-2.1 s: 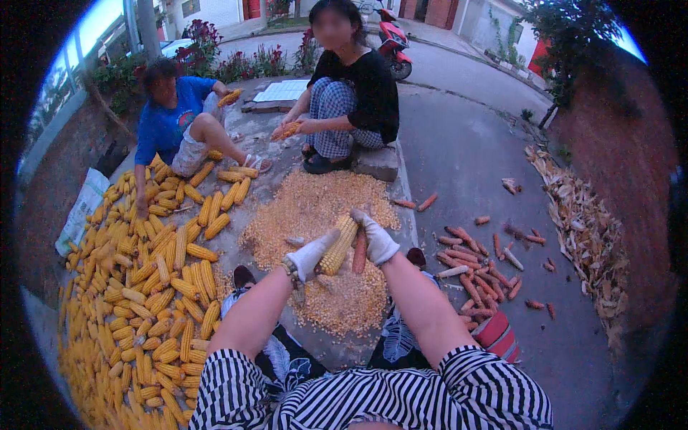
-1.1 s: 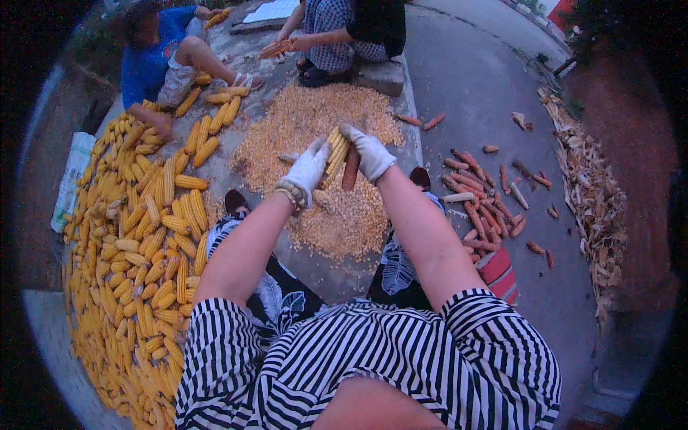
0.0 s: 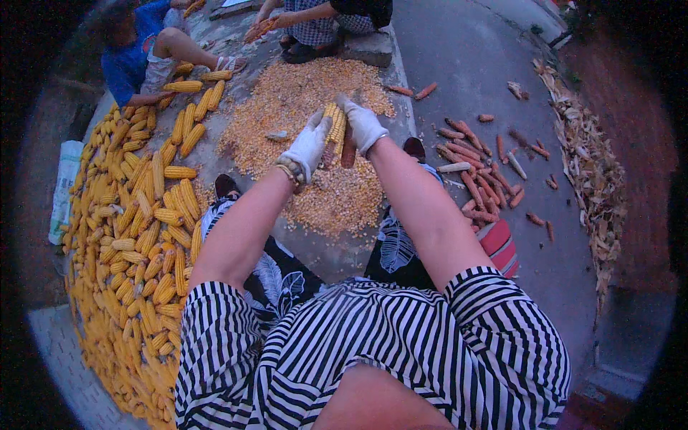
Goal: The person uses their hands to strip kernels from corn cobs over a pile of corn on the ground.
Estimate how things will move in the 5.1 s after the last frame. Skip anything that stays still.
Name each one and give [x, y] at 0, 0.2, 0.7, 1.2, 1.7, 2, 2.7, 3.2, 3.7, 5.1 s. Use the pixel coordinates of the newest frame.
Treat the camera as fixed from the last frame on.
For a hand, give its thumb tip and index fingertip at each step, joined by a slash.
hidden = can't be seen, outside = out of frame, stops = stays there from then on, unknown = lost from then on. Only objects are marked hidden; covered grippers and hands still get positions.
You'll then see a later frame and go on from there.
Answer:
yellow ear of corn: [334, 131] [327, 128] [329, 130] [332, 130] [325, 125] [327, 131] [324, 133] [327, 129] [318, 128] [326, 123]
bare reddish corn cob: [349, 145] [346, 138] [345, 141] [347, 143] [342, 139] [340, 146] [341, 148] [342, 148] [332, 151] [342, 153]
left hand: [330, 115]/[328, 109] [320, 112]/[327, 112] [324, 113]/[322, 109] [322, 111]/[322, 106] [317, 110]/[318, 110] [322, 113]/[319, 108] [318, 116]/[319, 115] [313, 109]/[323, 113] stops
right hand: [343, 93]/[333, 101] [340, 93]/[327, 99] [339, 94]/[326, 101] [335, 96]/[326, 101] [334, 93]/[322, 103] [334, 99]/[323, 105] [330, 103]/[321, 107] [327, 106]/[324, 105] [327, 104]/[317, 105] [328, 108]/[320, 112]

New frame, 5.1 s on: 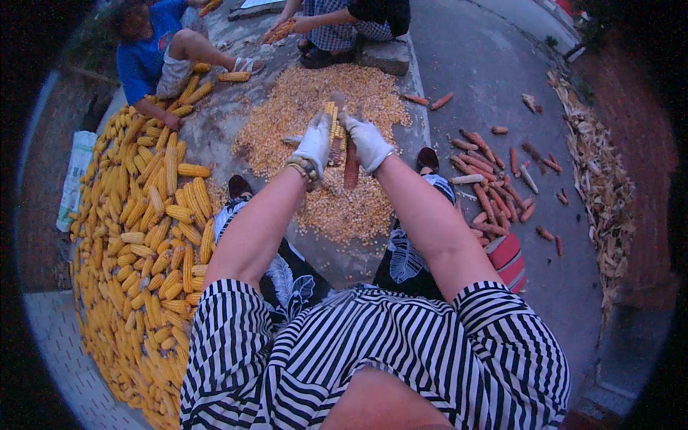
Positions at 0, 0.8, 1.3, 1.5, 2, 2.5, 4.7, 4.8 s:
yellow ear of corn: [335, 132] [334, 129] [323, 127] [317, 129] [322, 130] [318, 127] [327, 136] [325, 137]
bare reddish corn cob: [351, 162] [351, 164] [343, 166] [337, 167] [342, 171] [337, 173] [354, 130] [353, 131]
left hand: [320, 113]/[329, 118] [322, 112]/[330, 118] [312, 115]/[323, 117] [308, 113]/[312, 113] [316, 114]/[317, 115] [320, 112]/[321, 113] [314, 116]/[338, 128] [314, 116]/[335, 129]
right hand: [338, 117]/[330, 121] [338, 118]/[333, 121] [324, 129]/[320, 124] [326, 125]/[318, 125] [330, 121]/[323, 126] [335, 121]/[332, 124] [350, 98]/[337, 99] [348, 99]/[336, 100]

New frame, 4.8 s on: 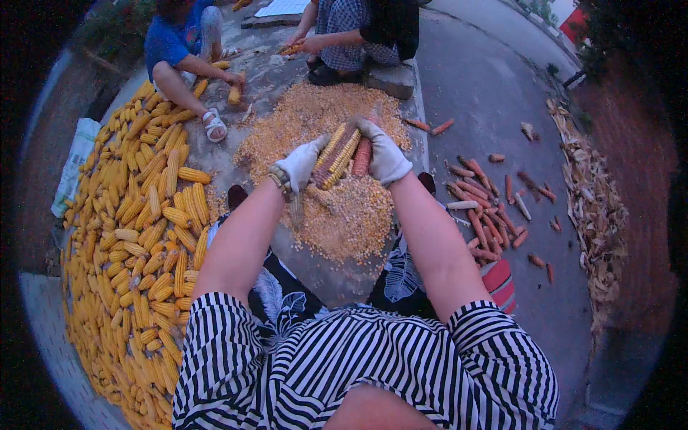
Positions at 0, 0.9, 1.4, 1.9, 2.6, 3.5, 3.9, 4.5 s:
yellow ear of corn: [335, 155] [348, 165] [349, 170] [346, 166] [356, 172] [357, 164] [366, 157] [349, 156]
bare reddish corn cob: [363, 153] [368, 158] [367, 161] [360, 157] [375, 162] [373, 157] [388, 147] [363, 154]
left hand: [327, 134]/[346, 148] [344, 148]/[338, 146] [358, 144]/[354, 147] [355, 141]/[354, 147] [361, 135]/[361, 135] [350, 141]/[349, 145] [359, 137]/[372, 147] [317, 139]/[341, 145]
right hand: [362, 121]/[350, 121] [366, 128]/[362, 130] [364, 129]/[361, 130] [360, 133]/[352, 134] [372, 131]/[363, 131] [377, 130]/[374, 127] [397, 124]/[394, 124] [355, 123]/[348, 124]

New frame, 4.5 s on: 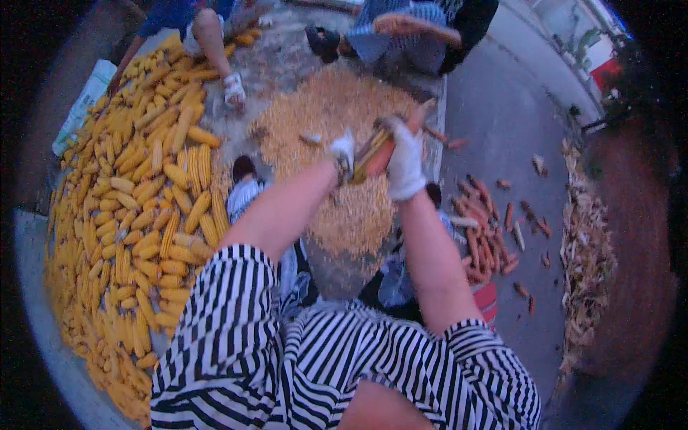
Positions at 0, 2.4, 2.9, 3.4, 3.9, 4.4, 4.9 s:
yellow ear of corn: [369, 150] [352, 163] [359, 167] [364, 154] [374, 158] [363, 159] [358, 167]
bare reddish corn cob: [387, 152] [372, 158] [384, 159] [385, 151] [398, 155] [387, 157] [379, 161]
left hand: [339, 127]/[361, 137] [365, 126]/[374, 137] [375, 130]/[374, 134] [374, 135]/[369, 131] [379, 137]/[390, 156] [364, 130]/[379, 150] [360, 143]/[357, 139]
right hand: [386, 119]/[378, 118] [386, 127]/[378, 125] [385, 131]/[371, 128] [402, 127]/[391, 123] [408, 125]/[400, 122] [397, 129]/[392, 126] [383, 129]/[376, 126]

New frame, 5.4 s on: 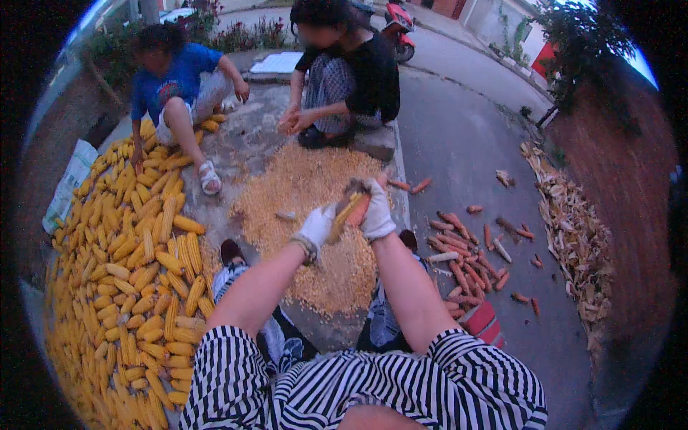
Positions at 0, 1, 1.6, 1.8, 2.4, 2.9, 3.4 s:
left hand: [332, 210]/[328, 208] [326, 206]/[323, 206] [324, 200]/[319, 204] [323, 193]/[325, 217] [318, 193]/[323, 206] [316, 194]/[312, 202] [324, 194]/[323, 199]
right hand: [361, 181]/[353, 181] [370, 178]/[359, 178] [372, 180]/[361, 182] [376, 182]/[367, 184] [371, 182]/[363, 186] [359, 186]/[354, 187] [366, 186]/[359, 187]

